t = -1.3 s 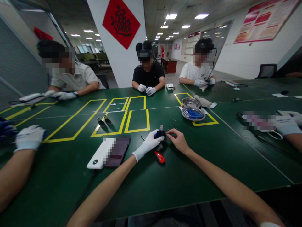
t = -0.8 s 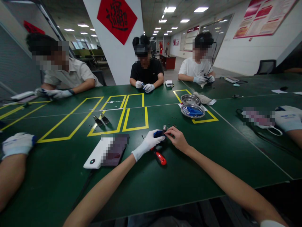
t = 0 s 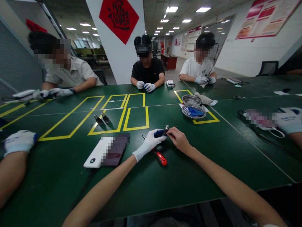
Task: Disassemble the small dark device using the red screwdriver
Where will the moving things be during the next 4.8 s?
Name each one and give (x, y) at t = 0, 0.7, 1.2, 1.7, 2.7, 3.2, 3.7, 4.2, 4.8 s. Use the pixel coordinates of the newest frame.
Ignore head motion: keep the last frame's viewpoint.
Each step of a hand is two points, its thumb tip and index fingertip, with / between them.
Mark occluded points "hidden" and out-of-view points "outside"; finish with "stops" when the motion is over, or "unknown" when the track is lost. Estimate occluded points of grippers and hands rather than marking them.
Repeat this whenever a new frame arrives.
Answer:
small dark device with metal tip: (165, 132) (163, 131) (161, 130) (157, 129) (159, 128) stops
left hand: (167, 137)/(166, 132) (165, 136)/(165, 131) (163, 131)/(162, 128) (159, 129)/(159, 128) stops
right hand: (169, 135)/(166, 135) (168, 136)/(164, 133) (177, 125)/(175, 123) (174, 125)/(174, 125) (163, 127)/(162, 126) (163, 128)/(162, 126) (164, 129)/(161, 128) stops

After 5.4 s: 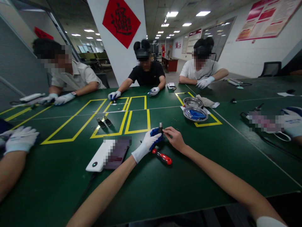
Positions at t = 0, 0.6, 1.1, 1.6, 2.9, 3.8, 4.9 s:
right hand: (166, 133)/(162, 132) (166, 132)/(164, 132) (167, 132)/(163, 130) (171, 131)/(171, 130) (173, 130)/(172, 129) (166, 130)/(165, 131) (165, 132)/(165, 132)

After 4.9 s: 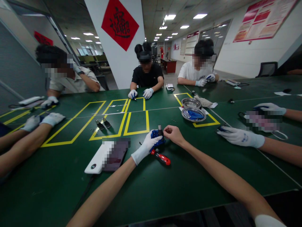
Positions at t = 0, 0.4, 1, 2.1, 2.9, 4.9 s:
small dark device with metal tip: (160, 132) (160, 132) (159, 132) (156, 132) (148, 136) hidden
red and black screwdriver: (158, 154) (158, 154) (158, 154) (158, 154) (177, 133) (172, 134)
left hand: (163, 136)/(160, 132) (162, 136)/(161, 131) (161, 136)/(159, 131) (158, 133)/(157, 128) (150, 137)/(148, 131) unknown
right hand: (163, 132)/(164, 133) (164, 133)/(163, 134) (164, 136)/(161, 134) (168, 131)/(166, 127) (183, 130)/(182, 129) (177, 135)/(179, 133)

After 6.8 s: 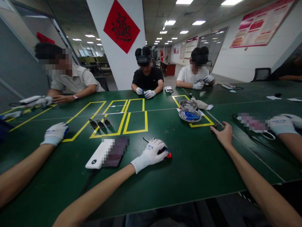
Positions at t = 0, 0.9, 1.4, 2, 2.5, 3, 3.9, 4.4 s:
small dark device with metal tip: (218, 127) (154, 138) (156, 132) (156, 129) stops
red and black screwdriver: (161, 151) (150, 154) stops
left hand: (167, 153)/(167, 150) (157, 143)/(157, 136) (159, 135)/(159, 128) (160, 133)/(158, 128) stops
right hand: (213, 126)/(223, 121) (173, 126)/(171, 126) (168, 127)/(168, 128) (161, 129)/(160, 130) stops

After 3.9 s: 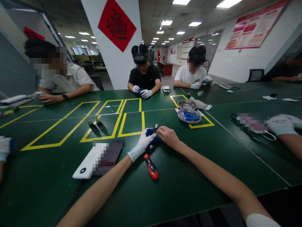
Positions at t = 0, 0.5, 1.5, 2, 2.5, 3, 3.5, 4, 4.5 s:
right hand: (159, 132)/(157, 133) (158, 131)/(157, 132) (158, 133)/(158, 134) (159, 133)/(159, 133) (159, 133)/(158, 133) (164, 129)/(163, 129) (167, 128)/(166, 127) (166, 129)/(165, 129) (158, 131)/(155, 130)

